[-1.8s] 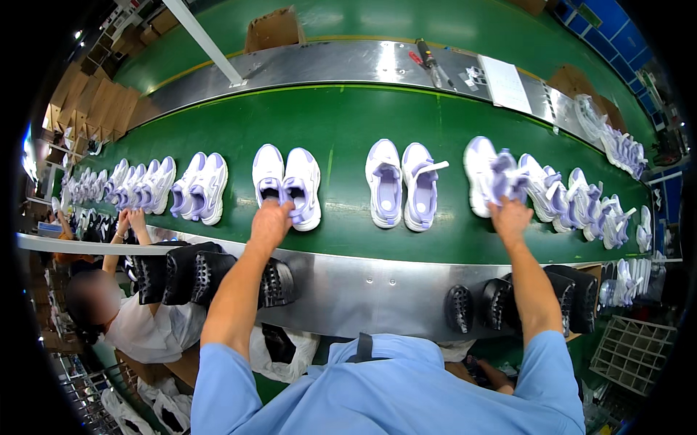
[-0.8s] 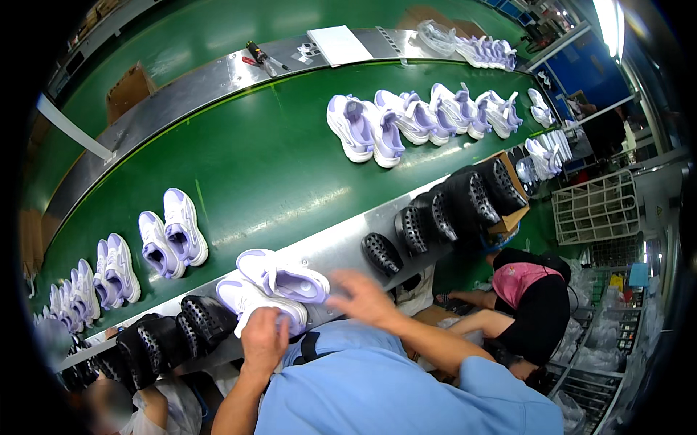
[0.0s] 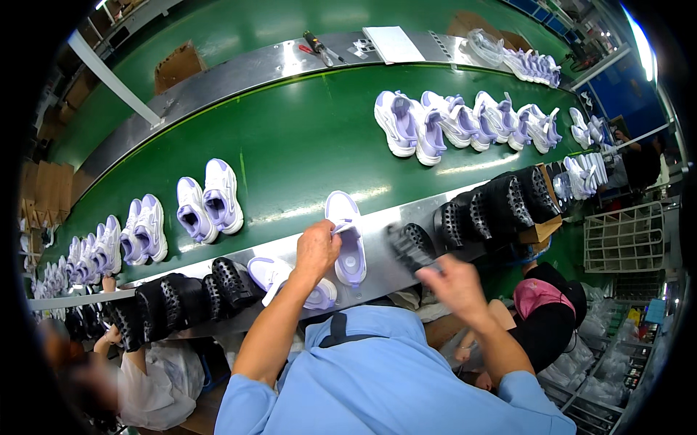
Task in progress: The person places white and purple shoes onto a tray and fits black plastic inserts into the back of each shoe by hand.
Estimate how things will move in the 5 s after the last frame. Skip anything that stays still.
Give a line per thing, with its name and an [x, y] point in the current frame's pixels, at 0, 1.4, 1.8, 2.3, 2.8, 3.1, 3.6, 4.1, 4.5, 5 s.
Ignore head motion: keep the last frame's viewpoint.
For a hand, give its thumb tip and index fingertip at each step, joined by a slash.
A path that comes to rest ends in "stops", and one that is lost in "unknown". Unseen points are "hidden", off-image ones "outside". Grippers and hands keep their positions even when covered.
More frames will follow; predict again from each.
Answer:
white and purple sneaker: [281, 281] [293, 279] [312, 256] [308, 256] [308, 256] [312, 246] [310, 255] [320, 254] [317, 255] [323, 258]
white and purple sneaker: [345, 237] [356, 230] [351, 249] [331, 260] [346, 255] stops
black perforated plastic insert: [412, 250] [364, 235] [363, 253] [347, 263] hidden hidden hidden hidden hidden hidden
black perforated plastic insert: hidden hidden hidden [167, 299] [321, 310] [342, 301] [329, 268] [328, 262] [321, 264] hidden
left hand: [337, 236]/[333, 230] [346, 303]/[326, 289] [332, 299]/[319, 288] [187, 314]/[166, 318] [307, 279]/[301, 272] [323, 269]/[310, 262] [320, 267]/[317, 256] [323, 276]/[309, 260] [320, 283]/[312, 266] [315, 274]/[305, 269]
right hand: [424, 270]/[439, 270] [367, 239]/[373, 230] [366, 265]/[373, 248] [340, 289]/[345, 282] [324, 316]/[334, 310] [344, 314]/[368, 298] [341, 278]/[337, 263] [335, 275]/[343, 259] [327, 261]/[345, 234] [324, 273]/[311, 265]

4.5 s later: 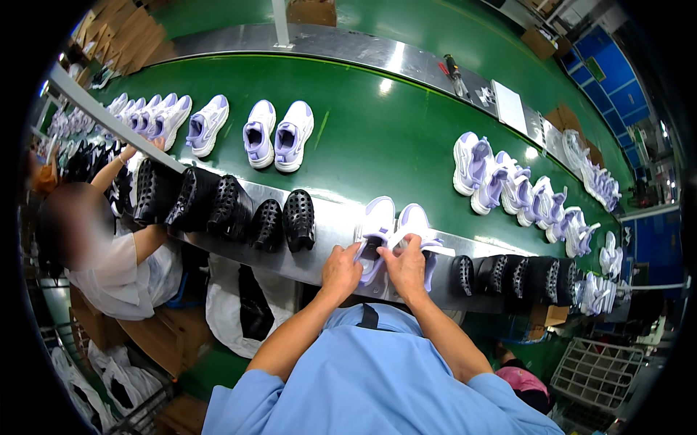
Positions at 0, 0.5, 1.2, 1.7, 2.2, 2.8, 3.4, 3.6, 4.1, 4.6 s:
white and purple sneaker: [374, 237] [379, 242] [379, 231] [377, 240] [361, 269] [347, 301] [359, 263] [361, 247] stops
white and purple sneaker: [414, 239] [414, 239] [414, 239] [414, 239] [414, 239] [414, 239] [414, 239] [420, 255] [427, 250] [436, 251]
left hand: [359, 263]/[360, 244] [358, 253]/[353, 244] [379, 264]/[379, 258] [366, 269]/[369, 257] [338, 292]/[329, 268] [317, 307]/[322, 277] [336, 292]/[325, 277] [373, 275]/[363, 262] [400, 252]/[396, 250] [411, 274]/[418, 265]
right hand: [381, 247]/[408, 233] [373, 256]/[366, 243] [398, 218]/[390, 226] [383, 244]/[379, 242] [379, 259]/[379, 255] [348, 296]/[352, 292] [426, 294]/[437, 286] [411, 279]/[418, 279] [422, 273]/[415, 258] [406, 278]/[408, 287]

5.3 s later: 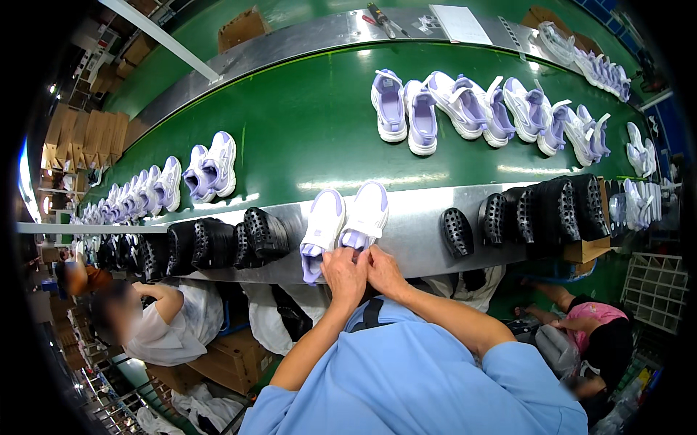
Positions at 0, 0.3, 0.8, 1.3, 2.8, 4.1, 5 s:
white and purple sneaker: [321, 234] [321, 234] [321, 234] [321, 234] [287, 160] [259, 151] [259, 151]
white and purple sneaker: [365, 221] [362, 222] [365, 224] [367, 222] [319, 154] [288, 144] [288, 144]
white and purple sneaker: [389, 105] [389, 105] [389, 105] [389, 105] [387, 101] [346, 208] [357, 214]
white and purple sneaker: [420, 117] [420, 117] [420, 117] [420, 117] [419, 104] [386, 218] [404, 215]
black perforated plastic insert: hidden hidden hidden hidden hidden [538, 213] [420, 242]
left hand: [367, 253]/[357, 256] [361, 246]/[353, 251] [360, 245]/[359, 250] [366, 246]/[364, 249] [312, 191]/[311, 178] [376, 231]/[369, 215] [399, 218]/[400, 216]
right hand: [362, 256]/[368, 257] [383, 233]/[382, 241] [369, 227]/[375, 233] [377, 240]/[381, 241] [392, 143]/[395, 121] [531, 233]/[546, 236] [430, 248]/[443, 253]

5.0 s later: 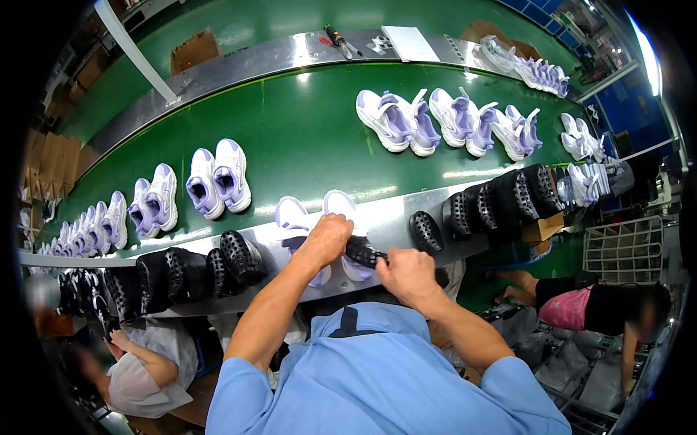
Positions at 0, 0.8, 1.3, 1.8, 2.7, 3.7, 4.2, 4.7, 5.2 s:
white and purple sneaker: [297, 234] [297, 234] [315, 229] [321, 230] [328, 215] [337, 235] stops
white and purple sneaker: [348, 232] [369, 221] [360, 227] [348, 234] [362, 230] stops
black perforated plastic insert: [368, 254] [374, 234] [371, 239] hidden hidden hidden hidden hidden hidden
black perforated plastic insert: hidden hidden [181, 272] [184, 274] [350, 275] [348, 246] [348, 243] hidden hidden
left hand: [344, 235]/[345, 233] [370, 246]/[349, 218] [351, 275]/[331, 262] [198, 289]/[172, 289] [333, 246]/[329, 239] [337, 233]/[335, 233] [346, 263]/[328, 246] [338, 265]/[323, 249] [359, 265]/[358, 257]
right hand: [379, 258]/[393, 262] [380, 242]/[391, 230] [376, 239]/[382, 226] [364, 259]/[370, 254] [353, 294]/[374, 273] [350, 257]/[355, 247] [348, 242]/[340, 218] [344, 245]/[336, 234] [367, 212]/[368, 222]

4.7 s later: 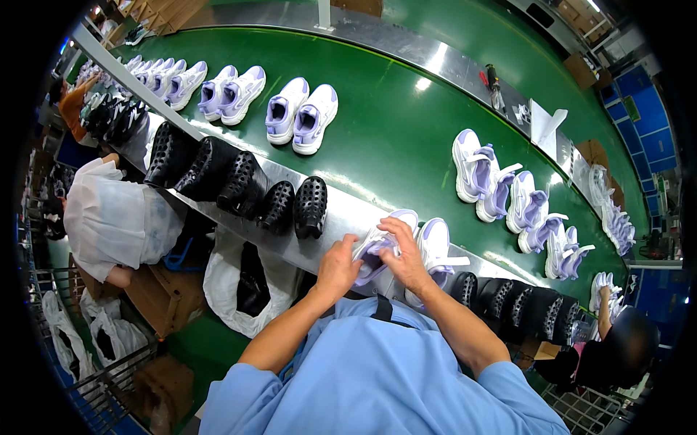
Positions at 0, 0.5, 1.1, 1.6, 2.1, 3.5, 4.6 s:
white and purple sneaker: [381, 246] [377, 240] [379, 255] [361, 286] [360, 293] [360, 237] [360, 237]
white and purple sneaker: [430, 257] [430, 257] [430, 257] [430, 257] [430, 257] [453, 274] [472, 283]
left hand: [360, 262]/[358, 240] [379, 275]/[383, 268] [371, 289]/[360, 270] [331, 299]/[341, 267] [332, 302]/[348, 274] [427, 285]/[416, 284] [415, 288]/[415, 281]
right hand: [381, 250]/[381, 236] [417, 236]/[412, 245] [394, 256]/[395, 258] [377, 293]/[376, 289] [371, 306]/[375, 301] [405, 289]/[407, 290] [437, 287]/[437, 286]

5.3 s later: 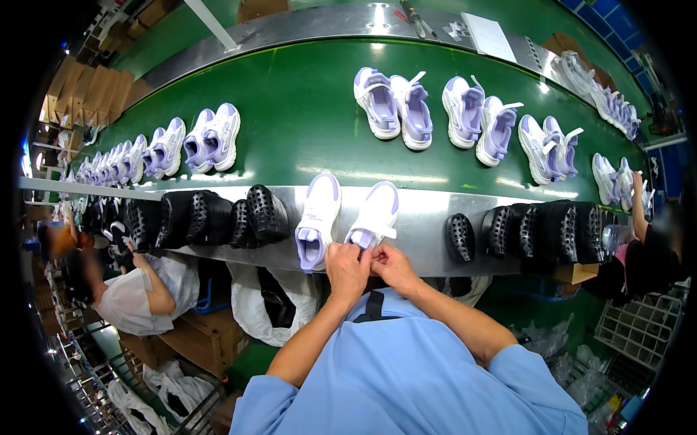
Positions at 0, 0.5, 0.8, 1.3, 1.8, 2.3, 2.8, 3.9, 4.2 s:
white and purple sneaker: [317, 221] [317, 221] [317, 221] [317, 221] [331, 218] [327, 226] [297, 132] [282, 128] [282, 128]
white and purple sneaker: [372, 221] [374, 229] [376, 230] [378, 223] [375, 222] [371, 218] [339, 125] [318, 126] [318, 126]
white and purple sneaker: [376, 103] [376, 103] [376, 103] [376, 103] [376, 103] [376, 103] [376, 103] [364, 194] [361, 207]
white and purple sneaker: [412, 112] [412, 112] [412, 112] [412, 112] [412, 112] [412, 112] [412, 112] [402, 198] [400, 212]
white and purple sneaker: [462, 111] [462, 111] [462, 111] [462, 111] [462, 111] [462, 111] [471, 111] [492, 116] [492, 116]
white and purple sneaker: [494, 130] [494, 130] [494, 130] [494, 130] [494, 130] [494, 130] [497, 125] [522, 136] [522, 136]
left hand: [370, 252]/[360, 258] [365, 248]/[360, 255] [363, 246]/[363, 255] [368, 252]/[363, 249] [358, 258]/[359, 250] [381, 272]/[374, 253] [334, 171]/[327, 160] [386, 252]/[390, 236] [393, 224]/[389, 198]
right hand: [371, 255]/[374, 258] [374, 224]/[382, 232] [379, 242]/[386, 251] [387, 248]/[400, 248] [382, 250]/[394, 248] [414, 202]/[426, 184] [481, 138]/[490, 135] [405, 249]/[410, 235] [464, 256]/[483, 244]

